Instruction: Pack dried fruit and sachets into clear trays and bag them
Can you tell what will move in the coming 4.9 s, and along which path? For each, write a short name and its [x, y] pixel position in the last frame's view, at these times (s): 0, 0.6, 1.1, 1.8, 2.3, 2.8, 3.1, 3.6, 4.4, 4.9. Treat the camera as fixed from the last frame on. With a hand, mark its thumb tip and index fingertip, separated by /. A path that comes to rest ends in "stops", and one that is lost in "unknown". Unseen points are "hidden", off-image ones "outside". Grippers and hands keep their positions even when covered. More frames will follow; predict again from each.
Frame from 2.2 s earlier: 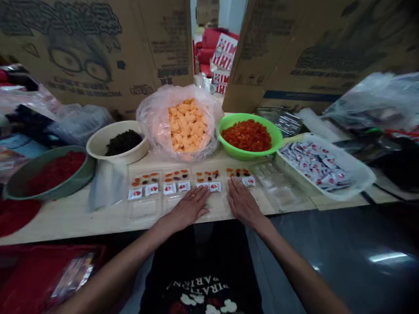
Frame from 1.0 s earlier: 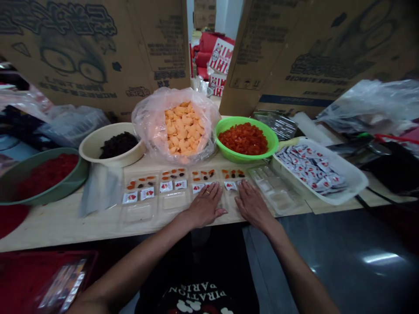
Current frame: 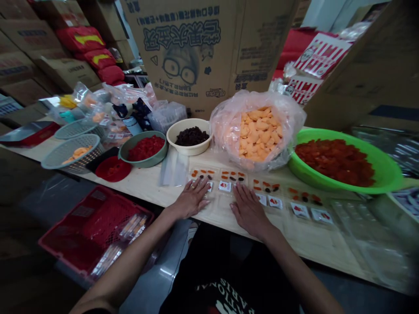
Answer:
orange crescent-shaped piece: hidden hidden hidden hidden hidden [238, 142] [204, 159] [196, 197] stops
orange crescent-shaped piece: hidden hidden hidden hidden hidden hidden [266, 141] [210, 189] [194, 188] [204, 201]
orange crescent-shaped piece: hidden hidden hidden hidden hidden hidden hidden [215, 190] [235, 188] [227, 202]
left hand: [210, 201]/[211, 185] [214, 192]/[216, 179] unknown
right hand: [233, 204]/[233, 187] [222, 203]/[223, 186] [374, 183]/[364, 179] [268, 149]/[260, 137] [258, 131]/[260, 126] unknown

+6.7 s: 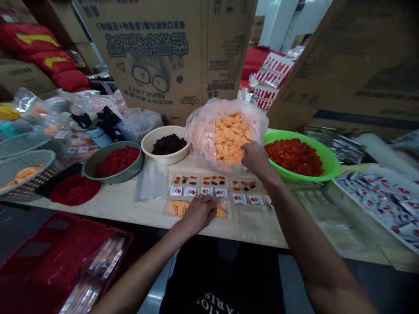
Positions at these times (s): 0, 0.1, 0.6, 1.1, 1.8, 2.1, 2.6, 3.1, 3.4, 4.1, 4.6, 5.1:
orange crescent-shaped piece: hidden hidden [253, 139] [267, 215] [256, 221] [258, 217] stops
orange crescent-shaped piece: hidden hidden hidden hidden hidden hidden [251, 133] [324, 212] [307, 222] [298, 222] [293, 220] [302, 221]
orange crescent-shaped piece: hidden hidden hidden hidden hidden hidden [223, 139] [227, 136] [235, 141] [290, 220] stops
left hand: [214, 212]/[215, 213] [216, 204]/[215, 205] [228, 151]/[229, 150] [249, 211]/[249, 211] [248, 214]/[250, 218] [223, 151]/[228, 150] [225, 134]/[222, 130] [226, 133]/[230, 126] [239, 138]/[241, 132] [281, 218]/[293, 216] [289, 222]/[294, 222] [287, 228]/[293, 230]
right hand: [246, 155]/[242, 149] [241, 151]/[237, 143] [257, 139]/[260, 138] [269, 211]/[262, 212] [265, 221]/[252, 218] [247, 154]/[239, 146] [253, 130]/[253, 130] [324, 204]/[321, 207] [305, 216]/[300, 219] [303, 229]/[292, 216] [300, 224]/[293, 217] [299, 225]/[290, 219]

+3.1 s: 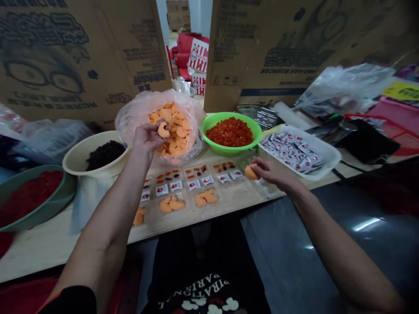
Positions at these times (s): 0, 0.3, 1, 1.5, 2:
orange crescent-shaped piece: [251, 172] [245, 184] [241, 186] [238, 186] [246, 184]
orange crescent-shaped piece: [163, 130] [170, 133] [234, 188] [235, 189] [237, 189]
left hand: [159, 127]/[162, 119] [172, 129]/[173, 122] [227, 188]/[235, 183] [234, 189]/[238, 187] [236, 194]/[241, 193]
right hand: [249, 166]/[250, 169] [242, 180]/[241, 183] [245, 191]/[237, 183] [243, 187]/[239, 184] [245, 188]/[238, 186]

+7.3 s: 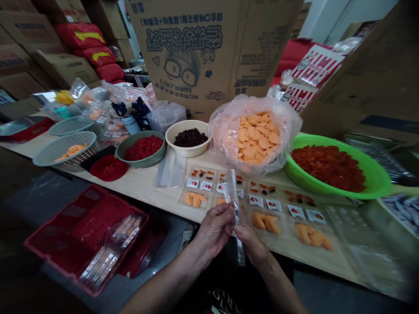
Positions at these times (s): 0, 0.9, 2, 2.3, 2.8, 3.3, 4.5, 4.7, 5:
clear plastic tray lid: [234, 214] [199, 187] stops
clear plastic tray lid: hidden [236, 184] [241, 202] [228, 193] stops
clear plastic tray lid: hidden hidden hidden hidden [261, 220] [279, 226] [311, 223] [315, 205] [317, 198]
clear plastic tray lid: hidden hidden [256, 207] [242, 204] hidden hidden hidden hidden hidden
left hand: [237, 211]/[234, 208] [198, 181]/[190, 172] [237, 197]/[234, 199] [230, 191]/[220, 182] [267, 215]/[262, 213] [291, 224]/[280, 224] [321, 223]/[313, 223] [326, 210]/[323, 211] [325, 198]/[320, 196]
right hand: [237, 226]/[233, 194] [227, 195]/[239, 170] [246, 211]/[257, 186] [235, 207]/[249, 181] [262, 230]/[259, 196] [275, 228]/[273, 198] [303, 234]/[306, 196] [302, 219]/[306, 189] [316, 214]/[310, 181]

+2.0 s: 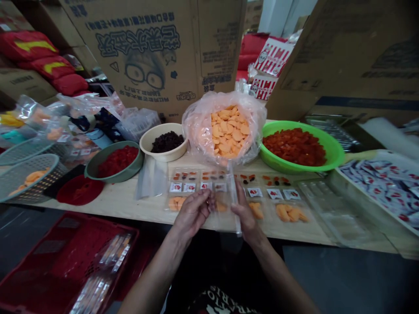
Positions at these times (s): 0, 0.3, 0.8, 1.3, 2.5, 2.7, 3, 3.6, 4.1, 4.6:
clear plastic tray lid: [223, 197] [210, 190] stops
clear plastic tray lid: hidden hidden [238, 211] [255, 213] [280, 204] [283, 186] [283, 179] [280, 185] [275, 188] [274, 185]
clear plastic tray lid: [234, 199] [223, 199] hidden hidden hidden hidden hidden hidden hidden hidden
left hand: [212, 194]/[212, 196] [209, 189]/[199, 181] [240, 205]/[239, 204] [262, 209]/[255, 211] [287, 202]/[282, 203] [290, 189]/[289, 191] [288, 178]/[285, 177] [286, 179]/[278, 177] [285, 184]/[276, 181] [274, 183]/[272, 185]
right hand: [226, 205]/[233, 178] [217, 203]/[226, 175] [238, 221]/[235, 188] [252, 216]/[249, 187] [275, 215]/[274, 179] [274, 202]/[275, 173] [283, 195]/[276, 165] [278, 194]/[268, 166] [276, 195]/[263, 169] [268, 198]/[263, 167]

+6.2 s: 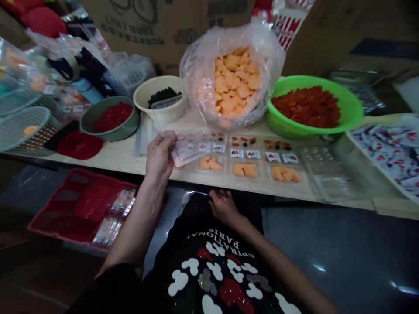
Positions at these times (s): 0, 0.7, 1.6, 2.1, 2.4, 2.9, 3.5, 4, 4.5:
clear plastic tray lid: [178, 135] [241, 127] [262, 130] [287, 106] [252, 101] [267, 147] [247, 154] [243, 150] [243, 150]
clear plastic tray lid: hidden hidden hidden hidden hidden [299, 159] [287, 160] [280, 157] [281, 165]
left hand: [177, 134]/[171, 136] [236, 127]/[229, 134] [270, 120]/[264, 127] [301, 95]/[293, 105] [242, 88]/[236, 91] [268, 132]/[264, 138] [241, 184]/[254, 168] [243, 179]/[255, 166] [190, 159]/[192, 145]
right hand: [211, 204]/[209, 200] [241, 145]/[252, 118] [263, 128]/[264, 107] [296, 99]/[285, 99] unknown

